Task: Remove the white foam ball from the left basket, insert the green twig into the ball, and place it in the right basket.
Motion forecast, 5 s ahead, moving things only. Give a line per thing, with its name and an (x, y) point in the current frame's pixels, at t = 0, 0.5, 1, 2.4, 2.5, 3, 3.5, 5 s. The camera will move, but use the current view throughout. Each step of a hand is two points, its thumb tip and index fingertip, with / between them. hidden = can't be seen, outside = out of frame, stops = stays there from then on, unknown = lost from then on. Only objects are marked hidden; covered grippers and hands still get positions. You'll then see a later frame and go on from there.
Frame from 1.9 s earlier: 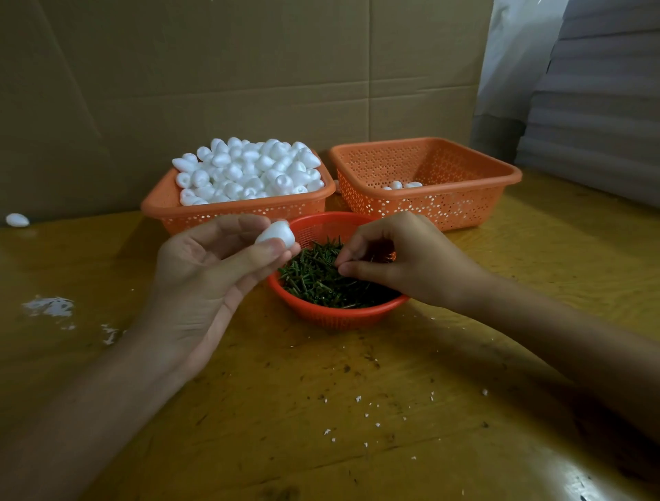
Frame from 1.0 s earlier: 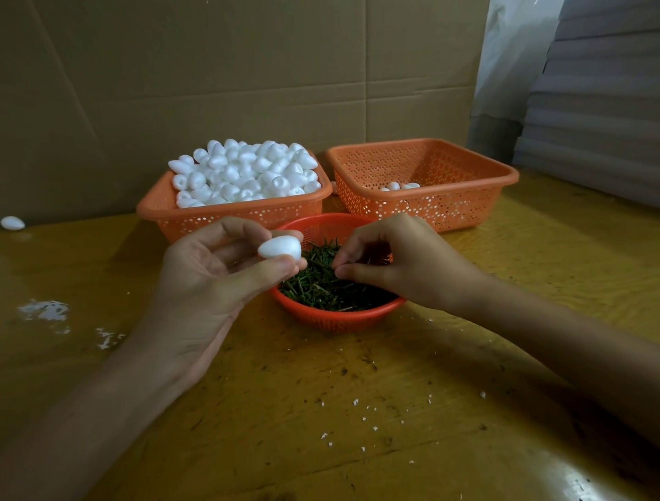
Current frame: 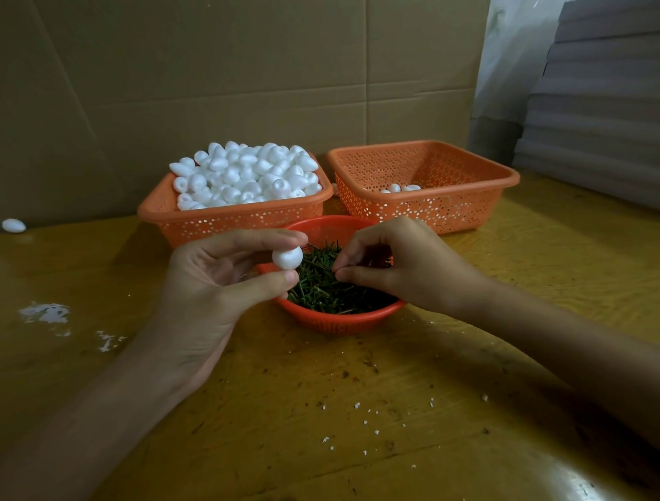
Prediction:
white foam ball: (288, 256) (288, 255) (286, 251) (293, 251) (294, 251) (284, 242) (283, 254) (289, 259)
left hand: (295, 269)/(291, 236) (298, 282)/(304, 240) (287, 268)/(295, 238) (295, 266)/(299, 232) (294, 262)/(299, 229) (284, 251)/(286, 225) (281, 277)/(279, 254) (299, 270)/(291, 238)

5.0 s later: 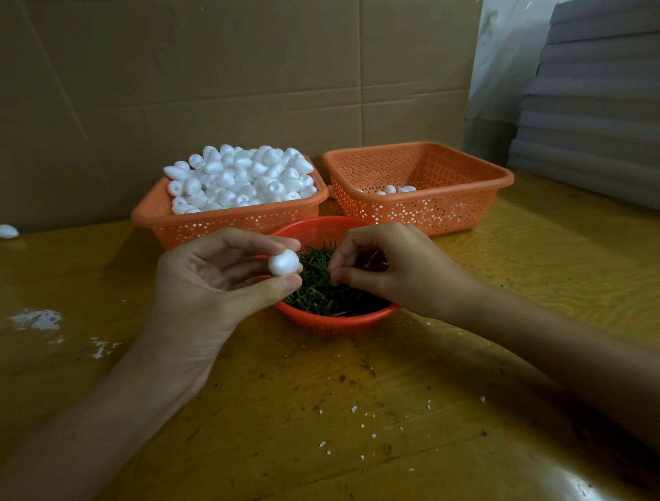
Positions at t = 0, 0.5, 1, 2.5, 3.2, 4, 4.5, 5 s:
white foam ball: (284, 262) (289, 267) (294, 271) (289, 258) (293, 267) (291, 265) (295, 266) (305, 273)
green twig: hidden hidden hidden (314, 258) (316, 266) (314, 264) (314, 277) (365, 230)
right hand: (338, 275)/(334, 275) (338, 277)/(334, 275) (340, 279)/(336, 271) (329, 264)/(327, 256) (327, 269)/(335, 261) (326, 272)/(328, 253) (318, 280)/(321, 272) (324, 276)/(321, 269)

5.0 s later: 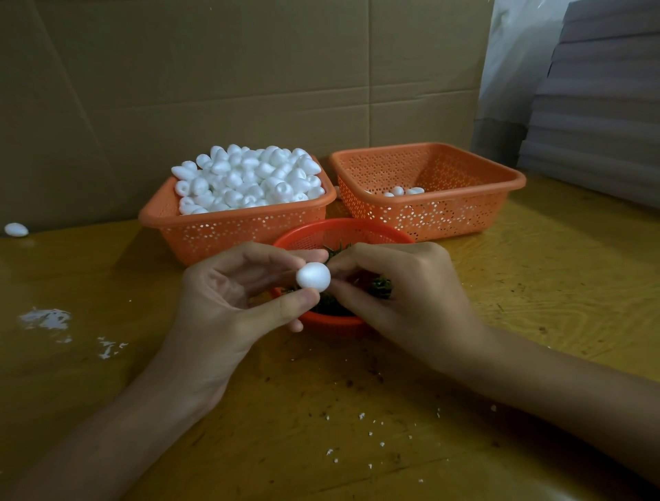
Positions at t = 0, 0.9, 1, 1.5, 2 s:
white foam ball: (313, 277) (435, 159) (448, 163) hidden hidden
green twig: (374, 233) (445, 169) (459, 170) hidden hidden
left hand: (313, 295)/(302, 265) (335, 326)/(345, 324) (336, 331)/(350, 327) (340, 338)/(355, 333) (311, 270)/(326, 268)
right hand: (333, 279)/(329, 272) (444, 169)/(444, 189) (453, 169)/(455, 192) (383, 202)/(390, 220) (349, 277)/(349, 287)

